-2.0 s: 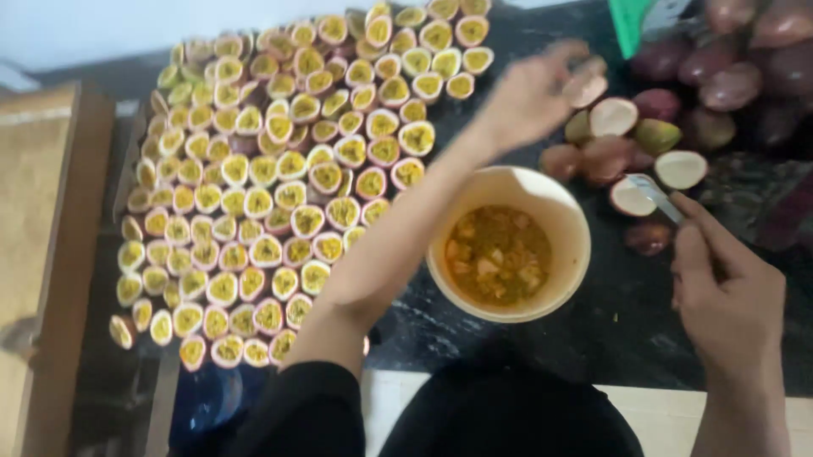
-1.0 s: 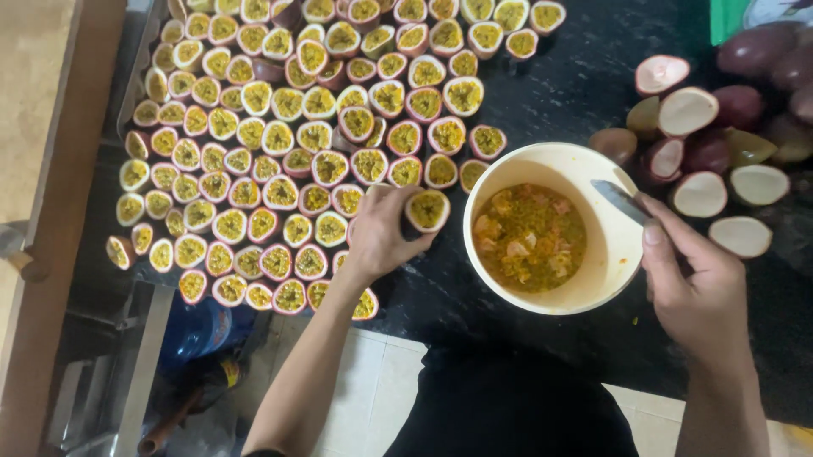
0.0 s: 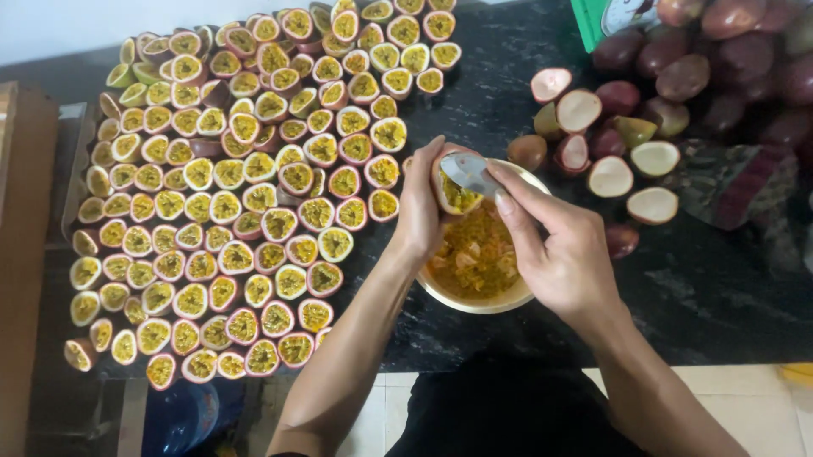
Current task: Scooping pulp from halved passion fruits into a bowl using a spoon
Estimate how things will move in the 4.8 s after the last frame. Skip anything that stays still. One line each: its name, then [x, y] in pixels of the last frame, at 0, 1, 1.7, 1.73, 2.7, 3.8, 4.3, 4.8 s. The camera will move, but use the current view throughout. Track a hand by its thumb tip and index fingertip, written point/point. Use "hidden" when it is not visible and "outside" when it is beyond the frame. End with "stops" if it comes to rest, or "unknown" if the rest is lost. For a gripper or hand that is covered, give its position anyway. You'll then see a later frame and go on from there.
metal spoon: [470, 174] [494, 199] [501, 210] [499, 211] [515, 209] [610, 187] [574, 182] [529, 172]
passion fruit half: [455, 185] [464, 198] [466, 189] [466, 189] [478, 183] [570, 151] stops
passion fruit half: [389, 135] [389, 135] [389, 135] [389, 135] [389, 135] [389, 135] [383, 111] [416, 134]
left hand: [438, 138]/[478, 162] [474, 160]/[469, 196] [479, 154]/[494, 168] [481, 156]/[496, 169] [500, 159]/[517, 160] [422, 131]/[390, 110] [397, 130]/[376, 92] [378, 101]/[436, 117]
right hand: [503, 203]/[494, 167] [513, 222]/[498, 191] [524, 230]/[506, 196] [526, 232]/[508, 199] [548, 232]/[535, 202] [639, 216]/[628, 189] [602, 208]/[598, 181] [563, 201]/[554, 169]

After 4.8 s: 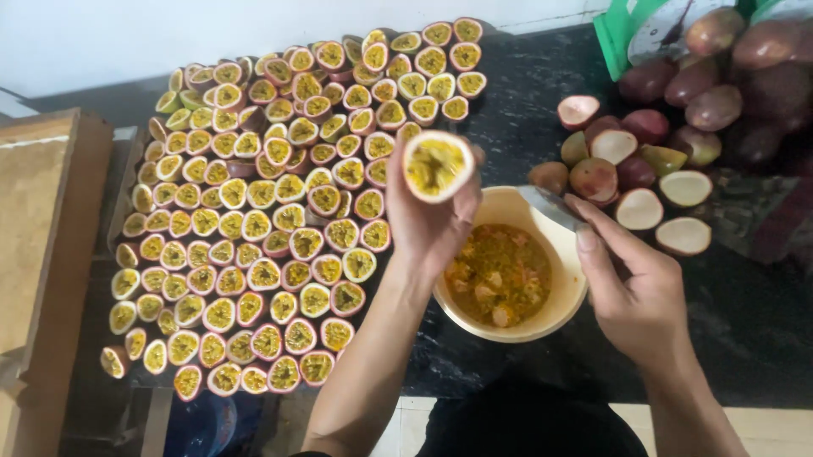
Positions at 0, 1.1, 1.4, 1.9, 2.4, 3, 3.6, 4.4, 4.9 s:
metal spoon: [549, 206] [502, 231] [502, 244] [515, 232] [525, 230] [528, 235] [529, 239] [577, 200] [516, 217]
passion fruit half: [438, 166] [485, 220] [480, 227] [493, 220] [500, 213] [501, 217] [506, 208] [512, 204] [448, 142]
left hand: [404, 137]/[458, 152] [487, 184]/[503, 205] [486, 208]/[484, 210] [502, 187]/[490, 226] [523, 180]/[524, 207] [523, 177]/[537, 210] [531, 181]/[533, 193] [549, 198]/[551, 172] [470, 141]/[455, 114]
right hand: [583, 236]/[574, 203] [527, 256]/[511, 216] [532, 268]/[508, 233] [537, 254]/[519, 224] [549, 251]/[535, 217] [550, 249]/[531, 219] [568, 260]/[545, 231] [543, 229]/[557, 260] [511, 264]/[508, 231]

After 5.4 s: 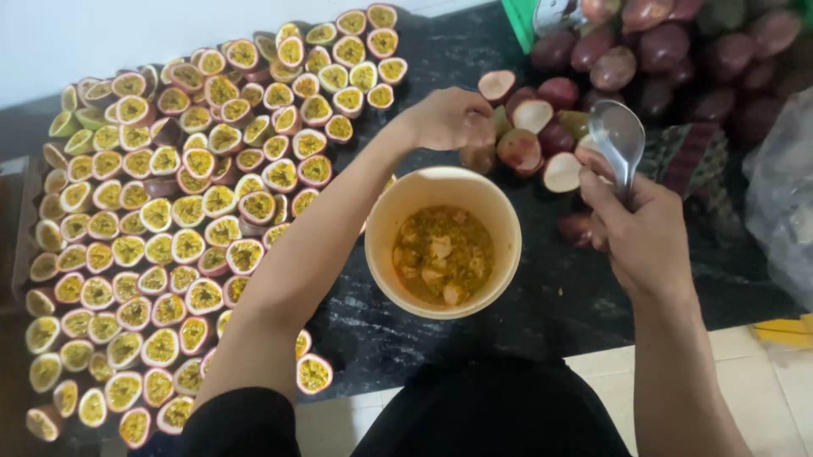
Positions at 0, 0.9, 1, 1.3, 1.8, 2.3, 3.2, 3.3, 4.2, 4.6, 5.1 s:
metal spoon: [617, 137] [541, 161] [521, 159] [521, 165] [450, 176] [402, 186] [447, 204] [447, 204] [477, 227] [478, 232] [556, 209]
passion fruit half: [443, 124] [538, 119] stops
passion fruit half: hidden [337, 226] [337, 226] [306, 209] [355, 170] [396, 188] [417, 204] [421, 201] [418, 190] [432, 177] [537, 117]
left hand: [488, 138]/[492, 121] [360, 244]/[323, 209] [354, 251]/[325, 218] [326, 231]/[302, 194] [301, 150]/[373, 140] [383, 145]/[417, 171] [417, 173]/[397, 202] [423, 170]/[402, 201] [413, 152]/[447, 181] [433, 128]/[459, 169] [543, 110]/[522, 100]
right hand: [585, 175]/[579, 155] [533, 187]/[531, 166] [513, 184]/[511, 165] [514, 190]/[509, 169] [487, 200]/[470, 219] [438, 206]/[423, 174] [479, 224]/[459, 192] [471, 224]/[454, 194] [509, 243]/[487, 217] [509, 249]/[490, 225] [584, 229]/[570, 208]

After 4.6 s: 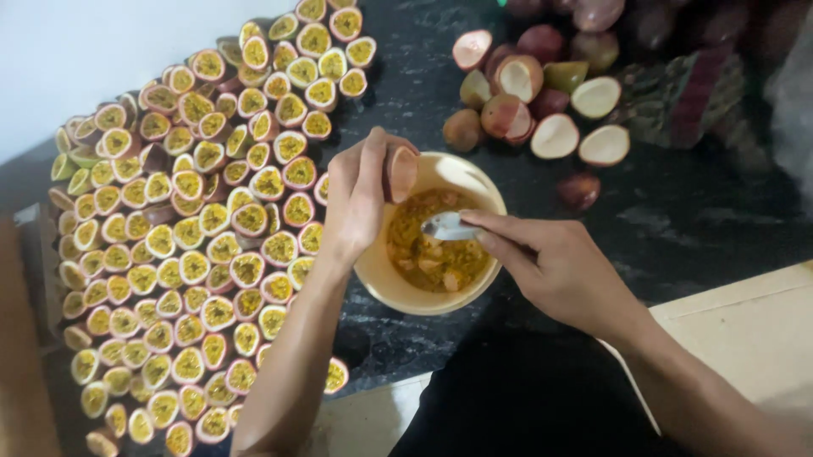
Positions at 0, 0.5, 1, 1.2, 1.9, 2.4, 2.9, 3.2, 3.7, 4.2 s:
metal spoon: [450, 226] [534, 187] [472, 182] [447, 190] [435, 178] [450, 239] [379, 206] [384, 199] [401, 225] [409, 221]
passion fruit half: [399, 171] [518, 78] [511, 79] stops
passion fruit half: [324, 189] [324, 189] [324, 189] [320, 192] [348, 162] [347, 213] [381, 208] [379, 200] [390, 209] [394, 206]
left hand: [376, 127]/[417, 164] [518, 72]/[494, 65] [344, 213]/[316, 173] [325, 209]/[305, 178] [320, 177]/[352, 154] [311, 193]/[370, 222] [360, 162]/[386, 177] [364, 153]/[383, 188] [393, 167]/[369, 199] [390, 167]/[375, 217]
right hand: [484, 241]/[463, 216] [565, 206]/[550, 183] [504, 197]/[495, 172] [479, 204]/[466, 178] [474, 205]/[462, 168] [482, 260]/[464, 229] [420, 231]/[407, 192] [421, 226]/[406, 189] [433, 240]/[400, 212] [441, 230]/[407, 199]

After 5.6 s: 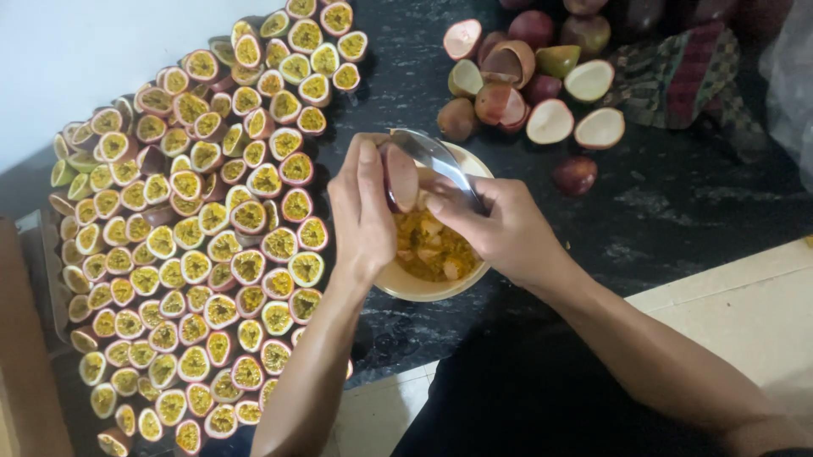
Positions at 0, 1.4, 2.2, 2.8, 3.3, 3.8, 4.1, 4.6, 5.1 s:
metal spoon: [434, 159] [518, 108] [501, 124] [425, 138] [368, 167] [398, 199] [412, 197] [416, 199] [419, 204]
passion fruit half: [399, 176] hidden hidden [570, 109] stops
passion fruit half: [357, 166] [357, 166] [308, 142] [287, 149] [369, 174] [390, 190] [395, 191] [395, 175] [396, 179]
left hand: [357, 143]/[398, 157] [379, 191]/[340, 141] [329, 149]/[302, 129] [228, 116]/[318, 137] [348, 145]/[390, 153] [388, 153]/[373, 186] [396, 153]/[380, 196] [387, 147]/[384, 174] [385, 154]/[403, 165]
right hand: [426, 197]/[443, 216] [509, 142]/[502, 121] [494, 159]/[488, 137] [469, 157]/[484, 217] [408, 190]/[394, 153] [423, 208]/[398, 175] [449, 208]/[417, 179] [446, 206]/[423, 188] [454, 211]/[437, 191]

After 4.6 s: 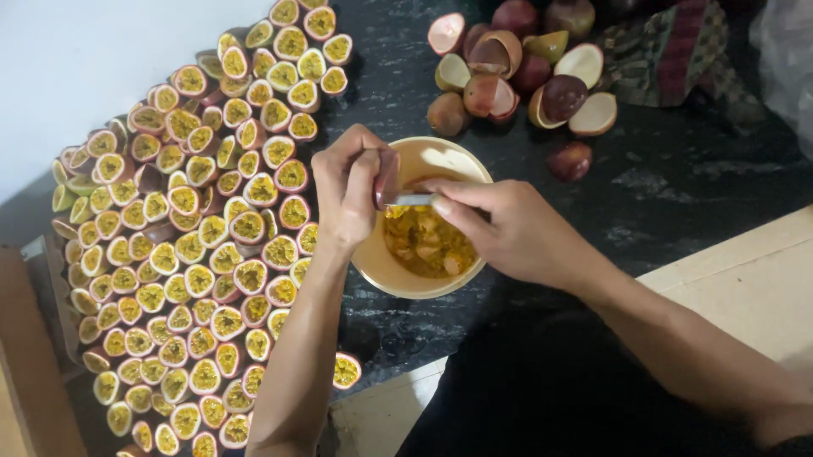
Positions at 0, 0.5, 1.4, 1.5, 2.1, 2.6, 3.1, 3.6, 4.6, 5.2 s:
metal spoon: [409, 199] [413, 204] [429, 197] [433, 187] [567, 91] [516, 118] [445, 121] [397, 154] [407, 204] [426, 215]
passion fruit half: [386, 178] [387, 181] [375, 173] [375, 175] [441, 120] [476, 92] stops
passion fruit half: [350, 213] [350, 213] [350, 213] [350, 213] [350, 213] [350, 213] [345, 204] [244, 185] [395, 191] [390, 182]
left hand: [376, 150]/[375, 177] [374, 158]/[393, 167] [358, 161]/[386, 141] [350, 162]/[383, 136] [483, 48]/[444, 62] [307, 139]/[299, 141] [360, 217]/[344, 183] [206, 176]/[267, 119] [394, 178]/[388, 186] [369, 150]/[389, 170]
right hand: [440, 205]/[416, 188] [448, 209]/[430, 190] [470, 204]/[448, 194] [474, 196]/[453, 182] [608, 112]/[585, 86] [546, 131]/[533, 114] [467, 128]/[454, 110] [430, 170]/[416, 139] [439, 206]/[412, 184] [457, 217]/[432, 198]

